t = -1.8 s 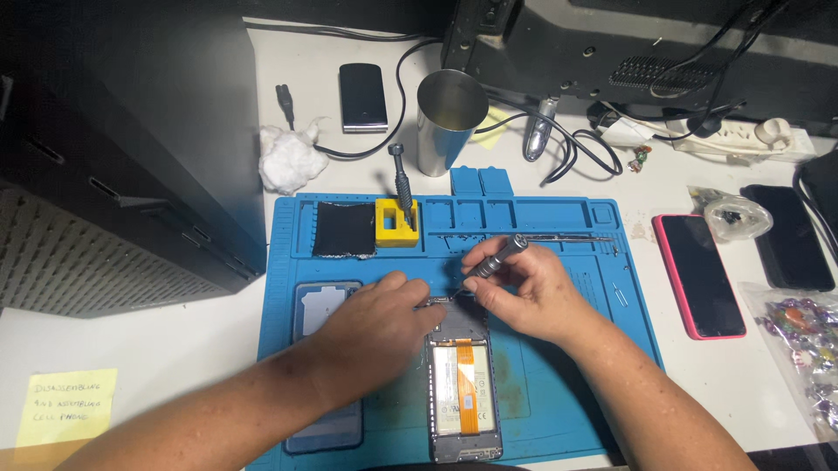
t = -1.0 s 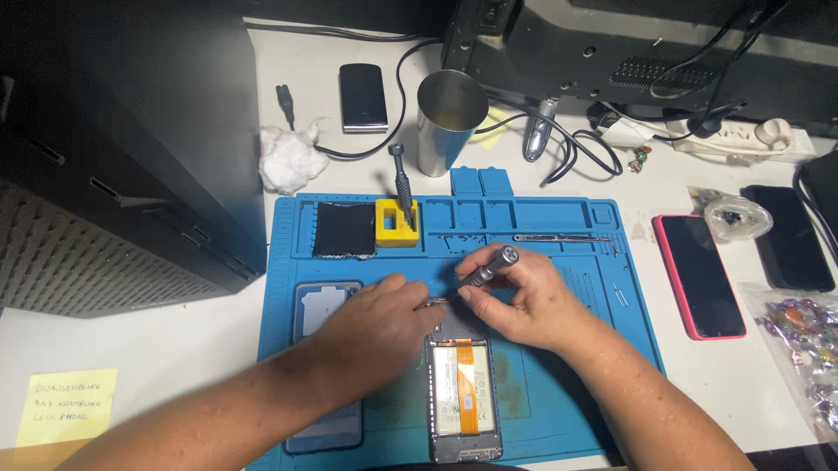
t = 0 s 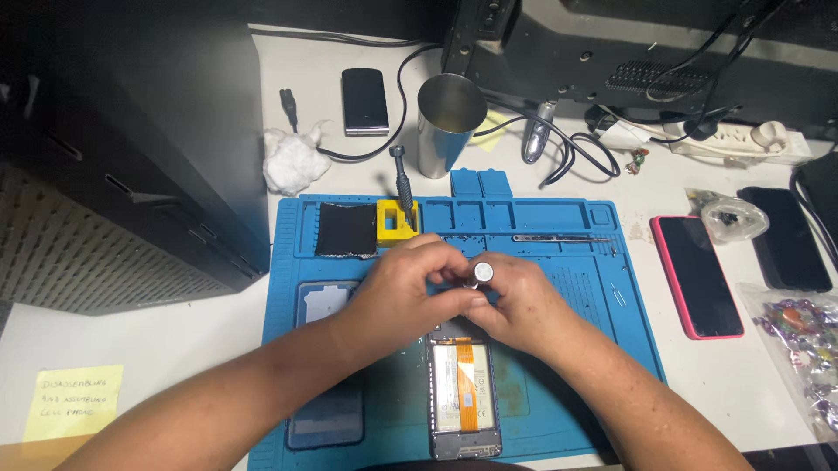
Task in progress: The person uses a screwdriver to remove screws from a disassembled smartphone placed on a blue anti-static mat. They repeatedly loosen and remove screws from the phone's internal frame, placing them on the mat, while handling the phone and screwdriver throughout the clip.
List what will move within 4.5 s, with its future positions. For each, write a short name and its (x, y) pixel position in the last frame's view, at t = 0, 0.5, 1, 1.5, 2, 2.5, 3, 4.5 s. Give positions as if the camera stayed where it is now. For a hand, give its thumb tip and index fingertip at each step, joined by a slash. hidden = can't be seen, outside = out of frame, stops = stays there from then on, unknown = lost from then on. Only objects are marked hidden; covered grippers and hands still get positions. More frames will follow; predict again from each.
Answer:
gray metal precision screwdriver: (477, 279) (483, 280) (467, 273) (472, 277) (478, 276) (481, 271) (537, 251) (505, 258)
left hand: (477, 297)/(469, 279) (470, 284)/(488, 279) (471, 278)/(477, 278) (473, 284)/(475, 282) (474, 287)/(478, 280) (455, 275)/(480, 234) (438, 320)/(454, 300) (423, 312)/(419, 323)
right hand: (453, 294)/(458, 284) (462, 307)/(457, 285) (442, 303)/(453, 291) (452, 308)/(473, 286) (453, 301)/(480, 285) (462, 290)/(476, 282) (499, 243)/(510, 266) (463, 268)/(468, 270)

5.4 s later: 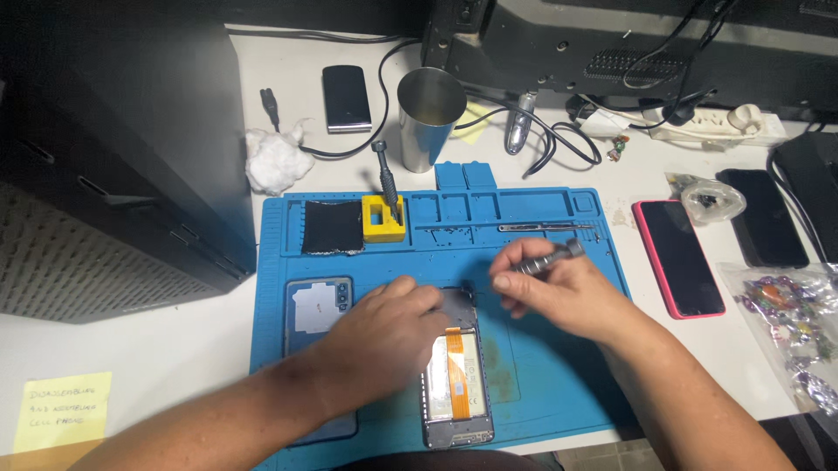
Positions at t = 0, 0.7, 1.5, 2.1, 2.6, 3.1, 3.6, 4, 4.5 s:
gray metal precision screwdriver: (542, 263) (539, 305) (537, 309) (535, 311) (523, 316) (508, 305) (506, 310) (497, 301) (505, 300)
left hand: (435, 338)/(432, 336) (447, 352)/(451, 336) (444, 356)/(454, 332) (445, 351)/(451, 334) (447, 355)/(448, 336) (517, 324)/(504, 304) (505, 328)/(513, 312) (508, 314)/(503, 311) (507, 317)/(504, 311)
right hand: (499, 279)/(494, 278) (501, 316)/(500, 313) (498, 320)/(497, 316) (495, 323)/(496, 316) (483, 327)/(494, 324) (473, 314)/(495, 313) (480, 330)/(480, 308) (475, 330)/(477, 312) (475, 337)/(485, 312)

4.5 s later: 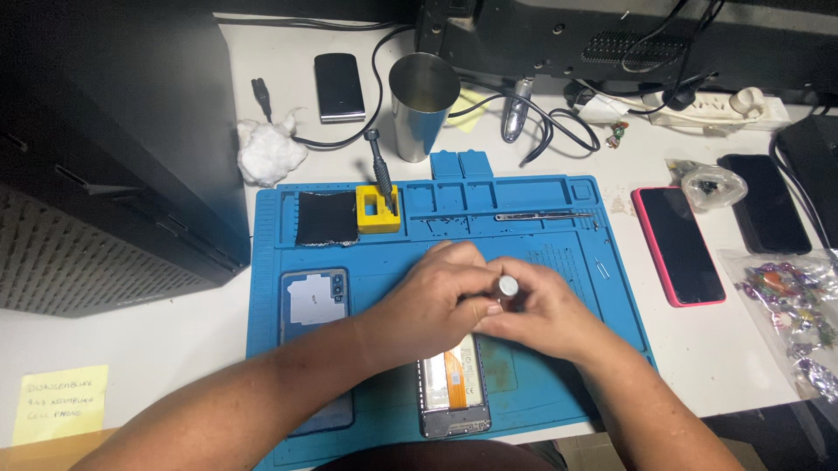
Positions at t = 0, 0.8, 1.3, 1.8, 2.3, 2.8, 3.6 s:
gray metal precision screwdriver: (501, 290) (547, 258) (486, 234) (480, 242) (477, 241) (512, 271) (519, 302)
left hand: (503, 308)/(500, 302) (458, 340)/(473, 319) (452, 339)/(450, 342) (434, 360)/(434, 346) (432, 366)/(443, 322) (432, 355)/(440, 322) (436, 355)/(436, 341)
right hand: (472, 328)/(481, 303) (512, 254)/(506, 261) (464, 243)/(461, 235) (459, 256)/(452, 243) (458, 253)/(452, 239) (488, 287)/(481, 272) (497, 316)/(492, 300)

